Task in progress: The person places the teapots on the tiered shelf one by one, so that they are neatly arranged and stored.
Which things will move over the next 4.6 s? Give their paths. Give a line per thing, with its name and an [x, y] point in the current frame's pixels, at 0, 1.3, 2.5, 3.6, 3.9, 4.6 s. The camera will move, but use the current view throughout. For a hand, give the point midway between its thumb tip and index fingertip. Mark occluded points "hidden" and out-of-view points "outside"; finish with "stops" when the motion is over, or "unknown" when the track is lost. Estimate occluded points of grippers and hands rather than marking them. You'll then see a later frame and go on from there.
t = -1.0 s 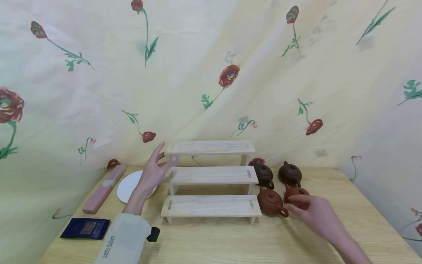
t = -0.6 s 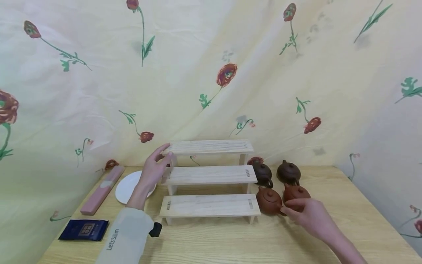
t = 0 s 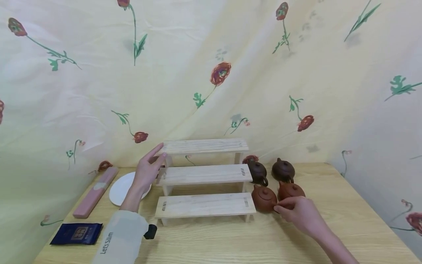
small red-brown clay teapot: [264, 199] [277, 182] [235, 152] [199, 139] [190, 138] [178, 140]
right hand: [282, 208] [301, 185] [259, 151] [222, 135] [212, 135] [198, 135]

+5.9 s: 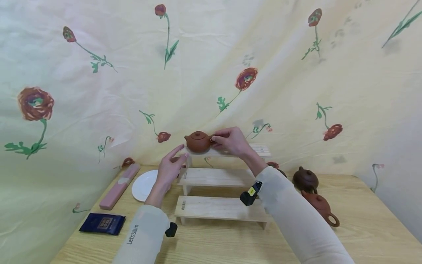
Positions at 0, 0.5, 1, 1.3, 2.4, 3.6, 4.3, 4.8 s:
right hand: [218, 138] [218, 138] [229, 135] [250, 133] [311, 176] [347, 212] [341, 219] [341, 218]

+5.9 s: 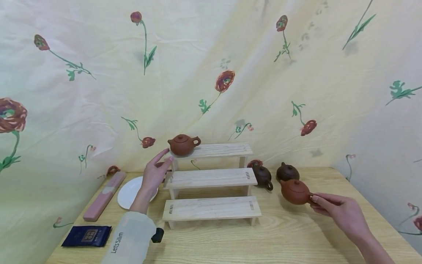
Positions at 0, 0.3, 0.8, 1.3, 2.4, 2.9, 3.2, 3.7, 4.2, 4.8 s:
red-brown clay teapot with knobbed lid: [295, 191] [293, 188] [288, 182] [284, 173] [258, 148] [239, 141] [229, 140] stops
right hand: [319, 198] [315, 194] [312, 187] [307, 177] [281, 148] [262, 139] [251, 138] [246, 138] stops

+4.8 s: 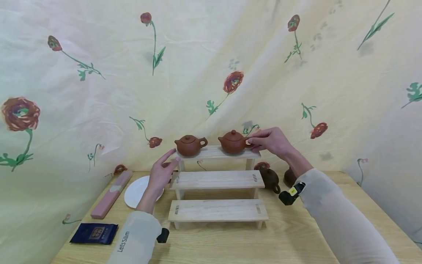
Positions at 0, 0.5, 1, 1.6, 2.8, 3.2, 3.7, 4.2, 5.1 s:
right hand: [255, 140] [257, 140] [259, 141] [268, 139] [292, 178] [289, 184] [284, 188] [285, 188] [288, 185]

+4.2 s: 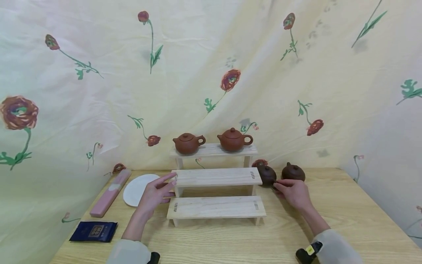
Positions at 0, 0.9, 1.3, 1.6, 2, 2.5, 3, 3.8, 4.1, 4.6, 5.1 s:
dark brown clay teapot: [266, 176] [268, 175] [270, 173] [273, 170] [276, 168] [278, 167] [271, 170] [247, 170] [237, 169] [218, 168] [204, 167]
right hand: [282, 185] [286, 181] [290, 177] [295, 174] [299, 171] [302, 170] [298, 171] [273, 170] [263, 169] [243, 167] [228, 165]

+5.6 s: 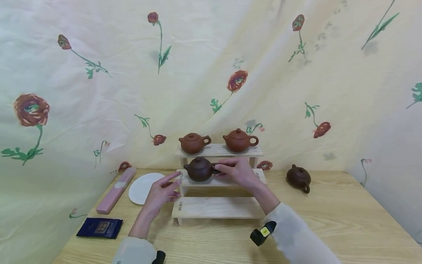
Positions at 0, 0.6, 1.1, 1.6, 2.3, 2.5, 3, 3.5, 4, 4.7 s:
right hand: [222, 167] [215, 167] [214, 170] [215, 170] [217, 170] [217, 170] [217, 170] [223, 169] [267, 161] [317, 180]

